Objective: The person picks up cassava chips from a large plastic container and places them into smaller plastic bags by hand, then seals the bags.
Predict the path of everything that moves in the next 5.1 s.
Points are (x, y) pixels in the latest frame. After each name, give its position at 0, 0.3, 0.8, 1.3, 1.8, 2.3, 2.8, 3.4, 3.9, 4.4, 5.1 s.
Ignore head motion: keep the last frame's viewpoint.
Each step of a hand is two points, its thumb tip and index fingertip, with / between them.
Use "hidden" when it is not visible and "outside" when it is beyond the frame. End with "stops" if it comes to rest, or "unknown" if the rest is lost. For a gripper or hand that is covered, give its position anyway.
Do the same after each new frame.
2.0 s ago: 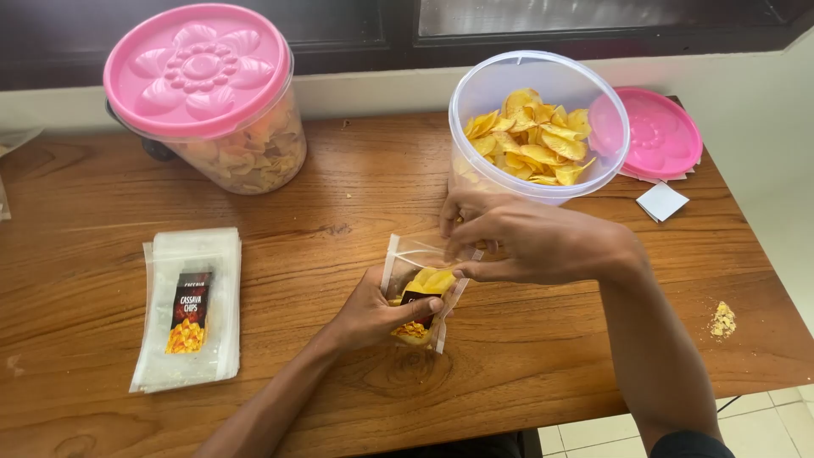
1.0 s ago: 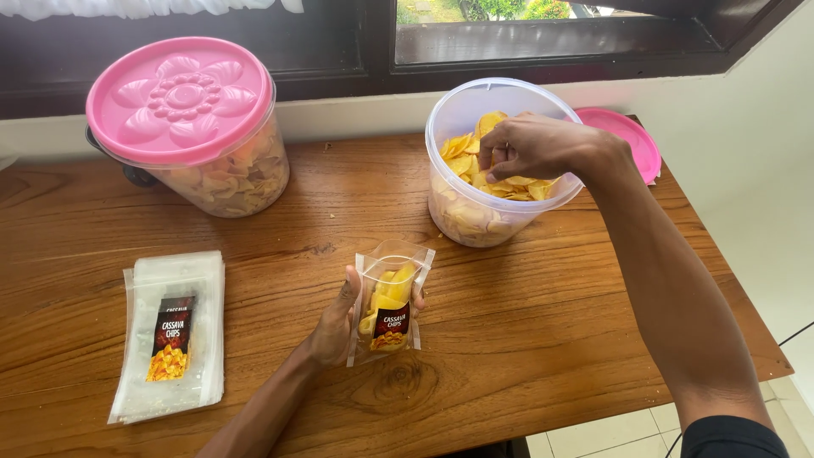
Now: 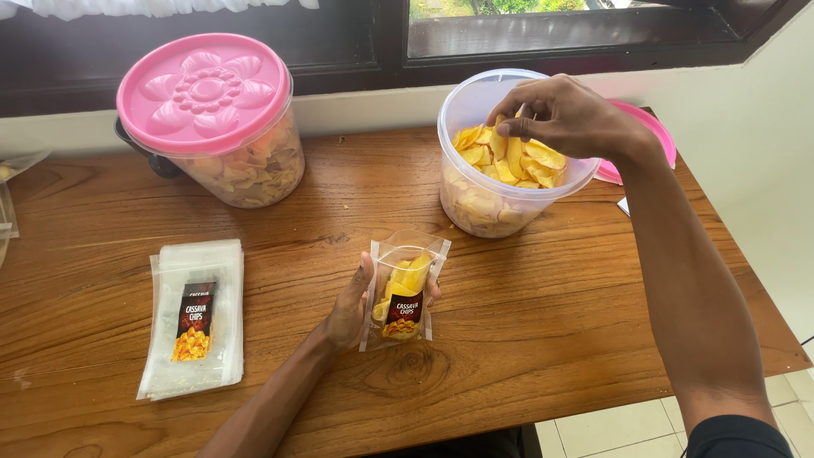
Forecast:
yellow cassava chip: (514, 146) (497, 144) (434, 204) (407, 235) (392, 273) hidden hidden hidden hidden hidden hidden
yellow cassava chip: hidden hidden hidden hidden hidden hidden hidden hidden hidden (538, 123) (397, 256)
left hand: (363, 255)/(430, 262) (360, 254)/(431, 261) (364, 277)/(430, 258) (351, 269)/(425, 254) (346, 253)/(422, 246) (351, 250)/(425, 247) (362, 258)/(433, 252) (357, 259)/(433, 271) (358, 258)/(435, 269) (361, 257)/(433, 266) (356, 264)/(430, 245)
right hand: (495, 129)/(490, 131) (493, 140)/(499, 145) (445, 205)/(442, 186) (414, 235)/(417, 223) (400, 267)/(398, 247) (400, 273)/(394, 249) (413, 275)/(394, 268) (547, 142)/(540, 126) (549, 154)/(555, 140) (555, 132)/(559, 130) (411, 250)/(416, 256)

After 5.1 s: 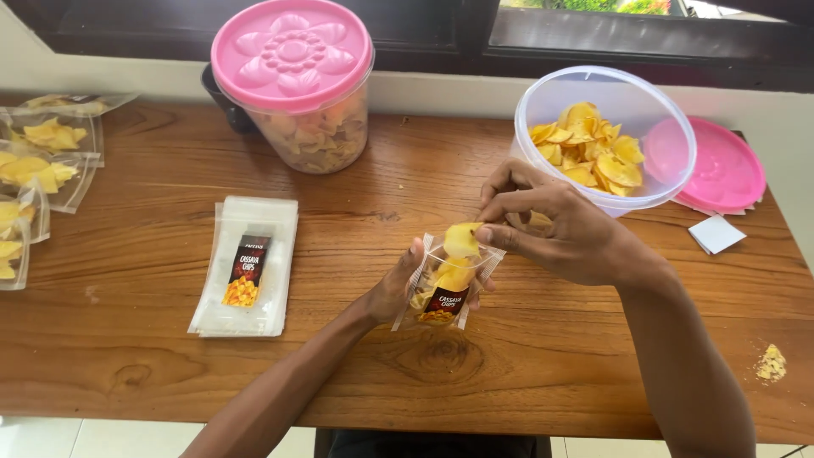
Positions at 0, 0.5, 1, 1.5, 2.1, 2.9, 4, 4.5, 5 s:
clear cassava chips pouch: (446, 285) (444, 284) (441, 283) (438, 273) (446, 285) (448, 287) (460, 308) (458, 313) (464, 326)
yellow cassava chip: (462, 240) (454, 257) (447, 270) hidden hidden hidden hidden hidden hidden
left hand: (415, 242)/(487, 237) (414, 239)/(485, 254) (410, 236)/(484, 229) (423, 233)/(460, 244) (455, 236)/(466, 242) (453, 240)/(457, 257) (473, 258)/(473, 264) (461, 261)/(465, 278) (463, 273)/(461, 289)
right hand: (478, 237)/(480, 244) (474, 241)/(460, 244) (463, 258)/(432, 255) (464, 239)/(464, 221) (472, 240)/(470, 241) (473, 242)/(471, 240) (485, 261)/(479, 268) (488, 274)/(487, 277) (488, 282)/(493, 289)

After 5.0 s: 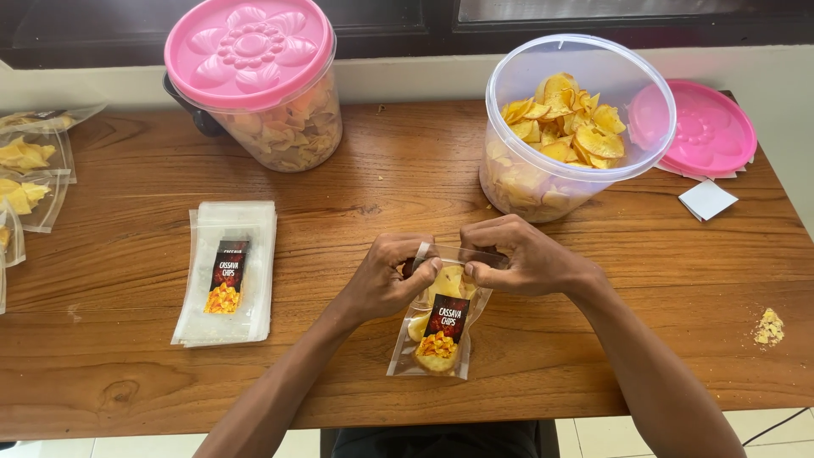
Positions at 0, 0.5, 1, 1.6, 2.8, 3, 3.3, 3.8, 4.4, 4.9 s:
clear cassava chips pouch: (443, 316) (442, 320) (434, 302) (303, 298) outside outside outside stops
clear cassava chips pouch: (228, 272) (228, 272) (228, 272) (228, 272) (228, 272) (228, 272) (228, 272) (234, 277) (256, 265) (348, 251)
left hand: (439, 262)/(438, 279) (450, 272)/(468, 273) (433, 253)/(438, 255) (274, 333)/(257, 267) (224, 363)/(213, 325) (225, 356)/(208, 328) (216, 342)/(218, 333) (232, 342)/(240, 329) (260, 277)/(232, 262) (344, 206)/(341, 204)
right hand: (464, 269)/(469, 276) (458, 279)/(449, 281) (443, 249)/(446, 262) (348, 246)/(335, 237) outside/(17, 201) outside/(35, 172) (156, 232)/(162, 224) (257, 232)/(257, 220) (295, 232)/(309, 225) (376, 226)/(376, 219)

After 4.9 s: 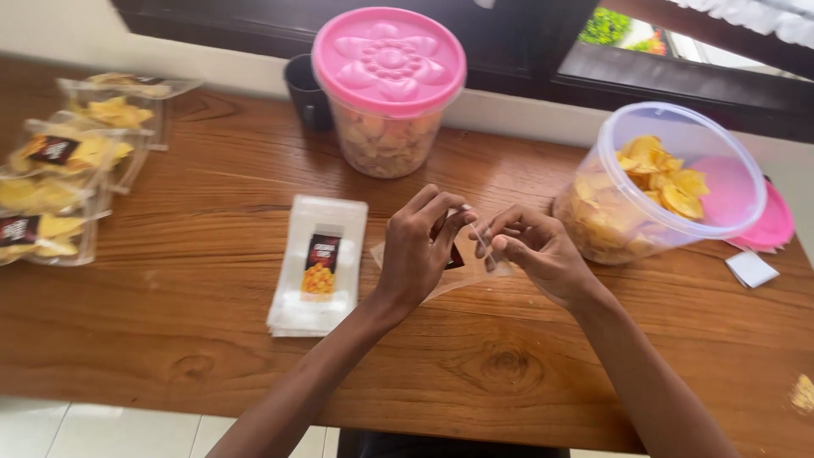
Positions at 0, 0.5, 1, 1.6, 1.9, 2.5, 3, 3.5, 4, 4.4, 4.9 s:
clear cassava chips pouch: (455, 258) (496, 229) (493, 231) (488, 217) (518, 222) (516, 236) (539, 230) (545, 259) (532, 267) (533, 280) (541, 289)
left hand: (477, 215)/(472, 213) (562, 245)/(555, 207) (538, 253)/(540, 207) (536, 268)/(525, 269) (521, 255)/(509, 267) (558, 272)/(547, 284) (546, 296)/(534, 264) (481, 239)/(511, 221) (552, 284)/(558, 235) (561, 299)/(541, 250) (551, 311)/(538, 257)
right hand: (491, 239)/(488, 233) (538, 257)/(545, 245) (539, 263)/(542, 251) (529, 266)/(533, 277) (549, 257)/(553, 275) (547, 254)/(537, 245) (544, 261)/(553, 232) (577, 283)/(568, 251) (564, 283)/(556, 278) (624, 246)/(615, 229) (630, 178)/(670, 165)

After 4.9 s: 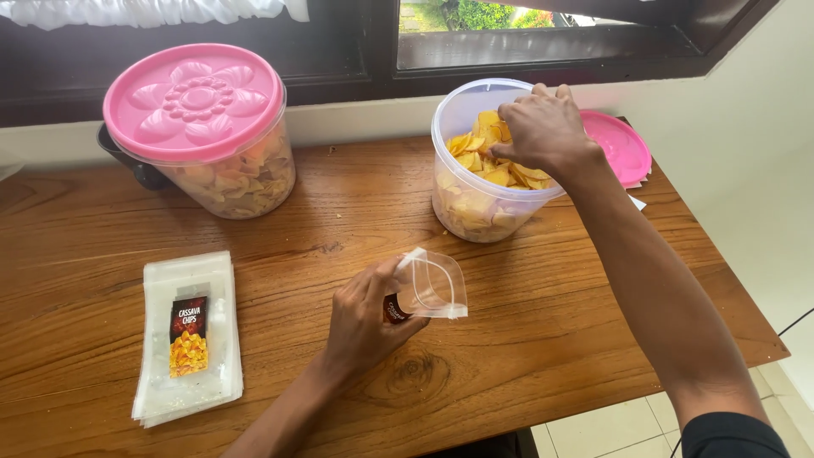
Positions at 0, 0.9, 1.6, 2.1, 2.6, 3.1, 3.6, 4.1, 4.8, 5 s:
clear cassava chips pouch: (420, 291) (427, 295) (385, 271) (373, 262) (369, 265) (358, 264) (359, 267) (363, 274) (383, 213) (381, 215)
yellow cassava chip: hidden hidden (442, 230) (406, 229) (390, 243) (376, 239) (380, 250) (363, 283) hidden hidden
left hand: (433, 311)/(402, 262) (435, 318)/(414, 261) (415, 279)/(373, 225) (403, 267)/(355, 221) (398, 267)/(353, 224) (396, 267)/(337, 228) (401, 274)/(336, 230) (408, 279)/(345, 238) (355, 245)/(332, 205) (355, 244)/(341, 223)
right hand: (485, 158)/(516, 137) (478, 140)/(488, 119) (453, 238)/(450, 237) (414, 237)/(420, 223) (402, 237)/(407, 241) (389, 251)/(402, 237) (394, 244)/(399, 243) (388, 317)/(393, 297) (423, 222)/(414, 235) (421, 233)/(404, 226)

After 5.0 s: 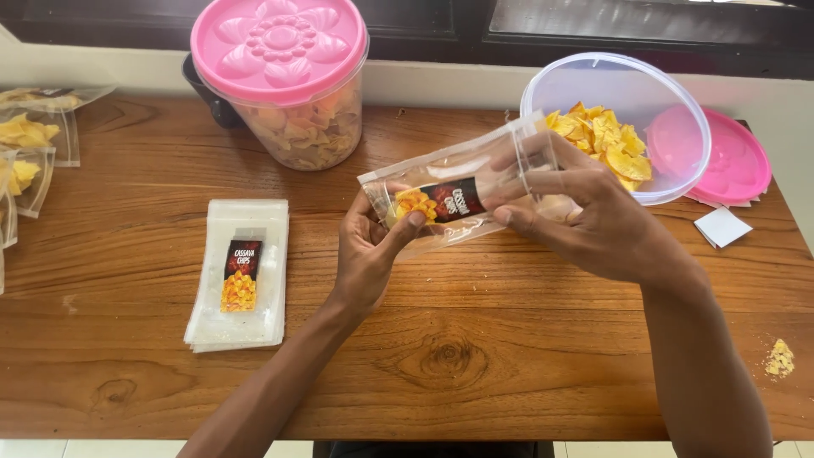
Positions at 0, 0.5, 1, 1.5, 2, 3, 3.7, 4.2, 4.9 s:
clear cassava chips pouch: (455, 192) (460, 224) (457, 245) (450, 248) (467, 264) (466, 258) (455, 239) (456, 236) (438, 235)
yellow cassava chip: hidden hidden hidden hidden hidden (586, 119) (590, 95) (528, 201) (426, 235)
left hand: (420, 218)/(408, 193) (487, 271)/(380, 184) (471, 272)/(433, 229) (458, 267)/(429, 212) (475, 284)/(446, 235) (465, 278)/(444, 230) (465, 267)/(427, 207) (464, 264)/(425, 201) (458, 257)/(411, 203)
right hand: (499, 220)/(480, 208) (487, 241)/(509, 264) (482, 269)/(495, 264) (506, 294)/(467, 253) (532, 336)/(483, 288) (557, 137)/(558, 126) (612, 95)/(599, 74) (553, 191)/(531, 170) (481, 243)/(454, 227)

